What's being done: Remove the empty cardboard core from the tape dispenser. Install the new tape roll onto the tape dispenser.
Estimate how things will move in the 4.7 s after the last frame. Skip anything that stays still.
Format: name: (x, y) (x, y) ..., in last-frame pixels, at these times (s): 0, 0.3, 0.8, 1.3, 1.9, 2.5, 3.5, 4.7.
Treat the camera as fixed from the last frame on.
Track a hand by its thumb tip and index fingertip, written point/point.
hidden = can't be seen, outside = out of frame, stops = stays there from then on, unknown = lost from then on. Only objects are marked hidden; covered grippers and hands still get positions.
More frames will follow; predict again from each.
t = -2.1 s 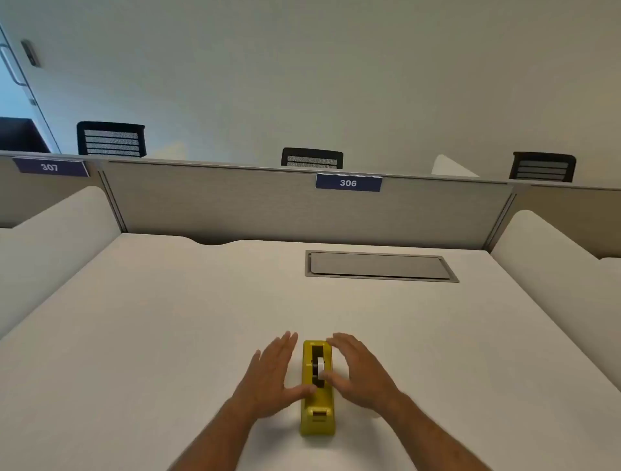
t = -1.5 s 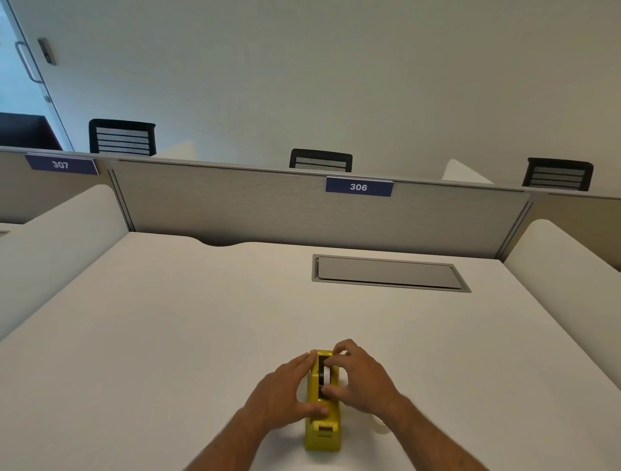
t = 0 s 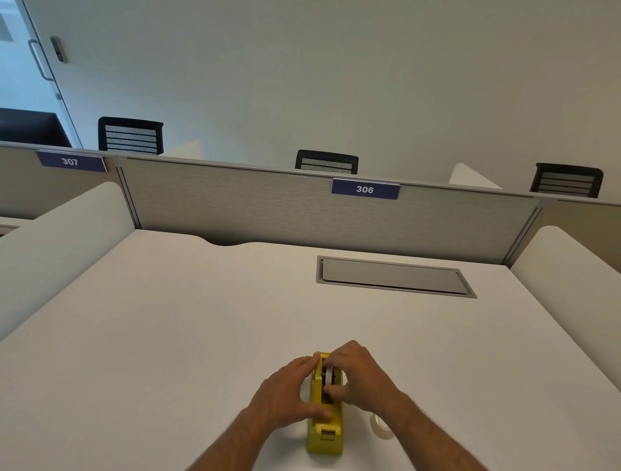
empty white cardboard tape core: (329, 377) (327, 374) (328, 370) (328, 364) (334, 364) (338, 366) (345, 367) (377, 391)
black dispenser spindle: (325, 378) (325, 375) (325, 371) (325, 364) (336, 365) (339, 367) (334, 363) (330, 362)
left hand: (335, 414)/(320, 350) (337, 414)/(322, 351) (336, 413)/(322, 350) (331, 381)/(328, 344) (333, 376)/(340, 346) (334, 373)/(338, 348) (334, 372)/(339, 349) (333, 373)/(335, 353)
right hand: (321, 385)/(320, 366) (317, 385)/(317, 360) (320, 380)/(321, 361) (325, 375)/(325, 354) (337, 368)/(336, 354) (339, 369)/(337, 357) (343, 363)/(340, 352) (379, 384)/(384, 377)

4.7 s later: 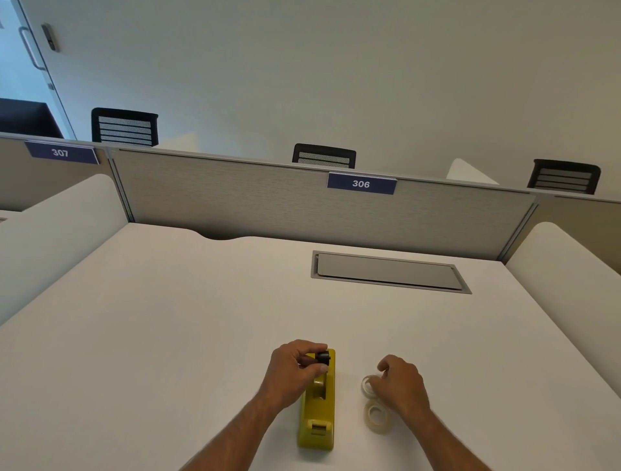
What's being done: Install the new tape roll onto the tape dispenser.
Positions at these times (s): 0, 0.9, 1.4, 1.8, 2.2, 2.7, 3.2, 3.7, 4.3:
new roll of clear tape: (377, 417) (359, 381) (340, 360) (338, 362) (339, 361) (335, 362) stops
black dispenser spindle: (322, 357) (321, 358) (331, 359) (331, 361) (340, 359) (337, 363) (338, 363) (337, 366) (339, 369)
left hand: (325, 369)/(328, 348) (324, 366)/(324, 346) (330, 367)/(331, 347) (331, 366)/(336, 349) (342, 375)/(344, 351) (332, 366)/(337, 348) (335, 366)/(337, 351) (333, 370)/(336, 357) (344, 379)/(340, 359)
right hand: (371, 379)/(377, 372) (351, 387)/(359, 369) (333, 375)/(341, 350) (329, 380)/(338, 352) (335, 365)/(341, 345) (341, 358)/(337, 350) (342, 362)/(336, 357) (341, 365)/(337, 360) (337, 360)/(333, 361)

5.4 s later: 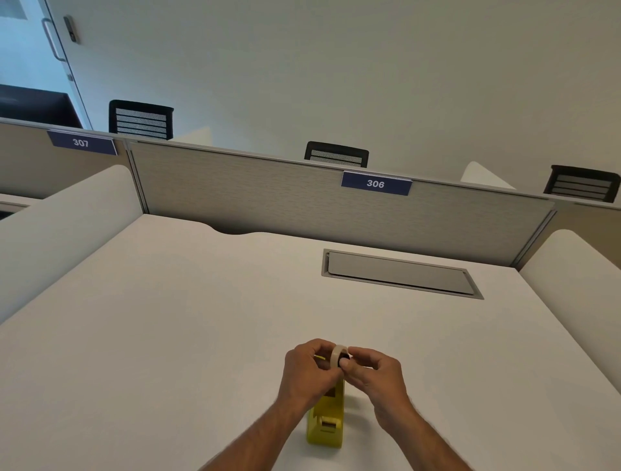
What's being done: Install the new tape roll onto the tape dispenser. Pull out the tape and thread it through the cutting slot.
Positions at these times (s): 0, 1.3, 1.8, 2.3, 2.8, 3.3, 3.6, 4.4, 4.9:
new roll of clear tape: (339, 357) (333, 369) (333, 371) stops
black dispenser spindle: (343, 358) (329, 368) (329, 370) stops
left hand: (350, 368)/(343, 350) (329, 372)/(332, 355) (328, 369)/(326, 334) (328, 370)/(332, 337) (328, 382)/(325, 346) (333, 387)/(327, 346) (334, 384)/(330, 349) (333, 386)/(331, 352) (337, 390)/(333, 357)
right hand: (341, 364)/(347, 351) (339, 368)/(335, 346) (336, 367)/(334, 347) (333, 394)/(331, 362) (334, 386)/(336, 359) (331, 373)/(327, 357) (331, 381)/(327, 362) (327, 385)/(324, 363) (328, 378)/(325, 360)

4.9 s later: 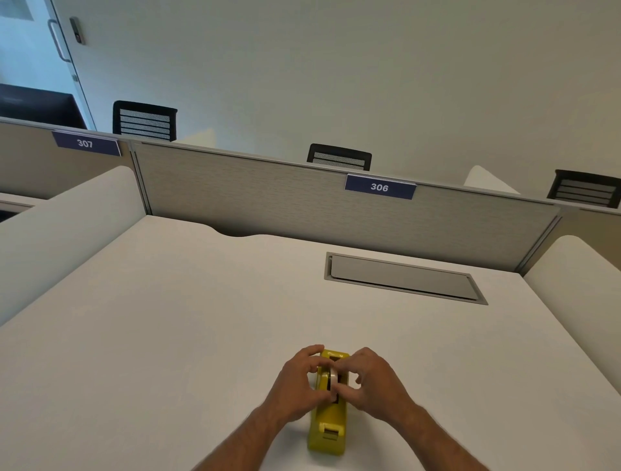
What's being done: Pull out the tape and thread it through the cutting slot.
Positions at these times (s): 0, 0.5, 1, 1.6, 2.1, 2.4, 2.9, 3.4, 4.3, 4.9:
right hand: (332, 385)/(328, 366) (335, 372)/(331, 369) (330, 385)/(327, 368) (334, 380)/(331, 371) (332, 378)/(328, 371) (333, 376)/(328, 371) (331, 375)/(330, 377) (332, 374)/(330, 373) (335, 386)/(337, 382) (336, 359)/(338, 357)

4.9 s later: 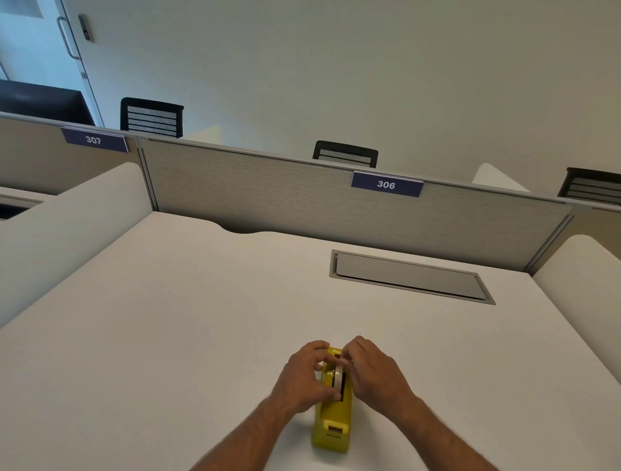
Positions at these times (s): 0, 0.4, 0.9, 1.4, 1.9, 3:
left hand: (344, 399)/(340, 362) (345, 399)/(342, 361) (336, 409)/(338, 349) stops
right hand: (341, 357)/(343, 355) (342, 354)/(343, 350) (339, 381)/(341, 378) (333, 411)/(335, 402) (333, 432)/(333, 420) (340, 461)/(342, 453)

